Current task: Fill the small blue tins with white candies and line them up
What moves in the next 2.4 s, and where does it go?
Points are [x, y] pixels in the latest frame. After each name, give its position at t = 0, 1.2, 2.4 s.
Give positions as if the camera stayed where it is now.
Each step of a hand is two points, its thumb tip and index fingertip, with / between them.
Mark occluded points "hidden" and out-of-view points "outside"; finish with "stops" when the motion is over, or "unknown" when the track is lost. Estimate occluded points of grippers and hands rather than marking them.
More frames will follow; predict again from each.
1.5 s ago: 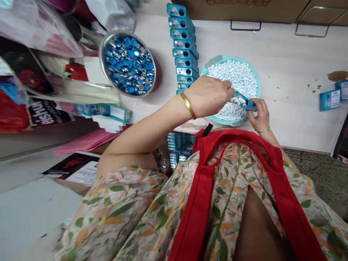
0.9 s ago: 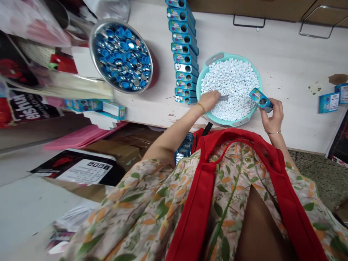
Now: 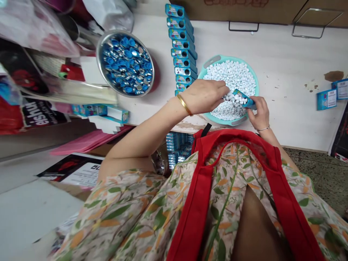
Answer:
small blue tin: [245, 100] [263, 96] [242, 101]
right hand: [246, 108]/[247, 98] [261, 107]/[267, 97] [242, 108]/[242, 99]

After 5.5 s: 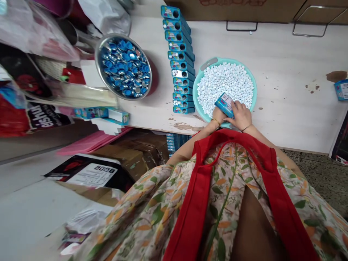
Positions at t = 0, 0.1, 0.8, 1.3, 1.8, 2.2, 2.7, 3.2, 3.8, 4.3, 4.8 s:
narrow metal scoop: hidden hidden [231, 101] [225, 98] [229, 103] [230, 103] [229, 103] [222, 95] [227, 99] [229, 101] [229, 98]
small blue tin: [225, 104] [225, 104] [242, 132] [251, 106] [234, 107] [232, 107] [230, 107] [232, 104] [252, 102] [238, 102] [239, 102]
left hand: [230, 107]/[228, 111] [229, 107]/[227, 112] [229, 103]/[226, 101] [217, 106]/[217, 98] [218, 107]/[220, 101] [222, 101]/[220, 100] [218, 99]/[216, 100] [212, 98]/[211, 97] [225, 104]/[227, 100] [218, 104]/[221, 101] [214, 97]/[217, 98]
right hand: [224, 117]/[230, 102] [228, 113]/[230, 103] [246, 139]/[249, 119] [251, 108]/[254, 99] [242, 109]/[239, 98] [240, 109]/[237, 99] [239, 112]/[235, 101] [240, 109]/[238, 98] [253, 108]/[260, 99] [241, 107]/[240, 96] [240, 107]/[240, 96]

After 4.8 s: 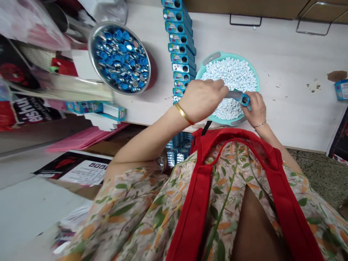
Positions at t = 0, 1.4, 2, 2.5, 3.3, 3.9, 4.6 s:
narrow metal scoop: [233, 95] [237, 100] [219, 99] [231, 98] [235, 102] [228, 102] [228, 104]
small blue tin: [244, 99] [243, 101] [255, 98] [260, 99] [241, 102] [252, 104] [239, 104]
left hand: [217, 93]/[220, 95] [224, 97]/[227, 100] [215, 102]/[216, 100] [223, 104]/[225, 99] [221, 99]/[224, 103] [225, 106]/[226, 103] [217, 106]/[220, 105]
right hand: [242, 104]/[242, 93] [242, 106]/[240, 95] [251, 104]/[256, 95] [255, 105]/[261, 96] [240, 107]/[238, 96] [246, 107]/[254, 99] [235, 109]/[236, 100]

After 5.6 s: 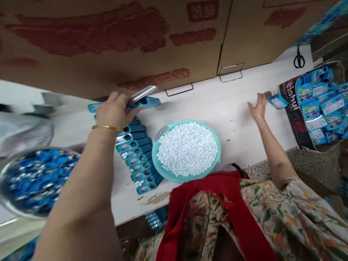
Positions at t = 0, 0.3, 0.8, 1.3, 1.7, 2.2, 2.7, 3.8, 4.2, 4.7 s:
narrow metal scoop: [141, 94] [132, 97] [226, 121] [243, 133] [208, 145] [211, 105] [197, 93] [185, 155] [192, 147] [189, 151]
small blue tin: [145, 104] [140, 106] [134, 104] stops
small blue tin: [277, 102] [274, 100] [256, 123] [231, 130] [216, 171] [227, 143] [229, 128] [192, 144] [191, 155] [212, 145]
left hand: [139, 107]/[137, 103] [135, 108]/[127, 97] [219, 122]/[221, 121] [230, 137]/[230, 137] [215, 163]/[208, 151] [207, 116]/[204, 114] [186, 97]/[190, 96] [183, 164]/[184, 160] [191, 151]/[191, 144] [184, 161]/[184, 153]
right hand: [245, 101]/[253, 95] [266, 100]/[271, 97] [261, 119]/[255, 123] [235, 126]/[230, 129] [215, 149]/[214, 151] [226, 147]/[228, 138] [229, 135]/[233, 131] [196, 135]/[196, 128] [197, 142]/[198, 137] [217, 143]/[219, 130]

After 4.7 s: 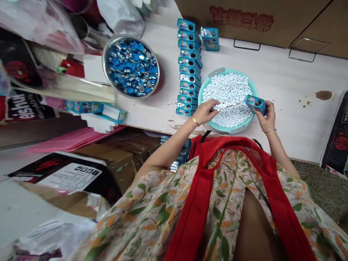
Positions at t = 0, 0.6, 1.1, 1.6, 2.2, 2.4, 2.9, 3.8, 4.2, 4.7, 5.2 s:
narrow metal scoop: [226, 106] [234, 105] [232, 103] [234, 105] [218, 106] [228, 103] [230, 106] [209, 100] [230, 103] [232, 108] [238, 108]
small blue tin: [256, 104] [243, 107] [245, 106] [242, 107] [254, 106] [259, 105] [250, 108] [251, 107] [260, 106] [249, 109] [244, 110]
left hand: [218, 111]/[220, 105] [222, 107]/[229, 100] [221, 104]/[225, 101] [221, 104]/[224, 106] [212, 108]/[214, 107] [225, 108]/[228, 106] [221, 110]/[223, 106] [206, 100]/[207, 102] [228, 109]/[232, 105] [221, 109]/[226, 105] [224, 104]/[227, 107]
right hand: [253, 111]/[260, 102] [243, 113]/[245, 105] [243, 113]/[247, 104] [240, 113]/[243, 104] [252, 114]/[259, 106] [256, 113]/[265, 106] [248, 116]/[254, 107] [250, 114]/[255, 106] [257, 115]/[266, 107] [248, 116]/[252, 107] [243, 116]/[246, 107]

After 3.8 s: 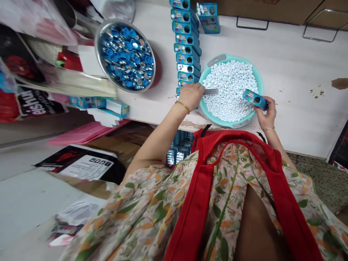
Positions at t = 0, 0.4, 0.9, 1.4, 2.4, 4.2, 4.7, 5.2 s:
narrow metal scoop: [210, 91] [233, 94] [234, 101] [240, 102] [232, 103] [213, 33] [219, 87] [227, 110]
small blue tin: [255, 99] [265, 99] [253, 102] [248, 103] [263, 102] [210, 38] [213, 35] [213, 35]
cardboard box of blue tins: [340, 146] [340, 146] [340, 146] [340, 146] [340, 146] [340, 146] outside outside
left hand: [207, 92]/[208, 94] [230, 101]/[235, 96] [222, 103]/[228, 97] [225, 98]/[228, 101] [223, 107]/[225, 101] [214, 37]/[214, 33] [211, 94]/[221, 83] [223, 114]/[222, 110]
right hand: [253, 107]/[260, 98] [261, 108]/[272, 99] [252, 109]/[257, 99] [246, 109]/[250, 99] [259, 109]/[268, 100] [314, 102]/[326, 101] outside/[347, 136] [291, 128]/[289, 125]

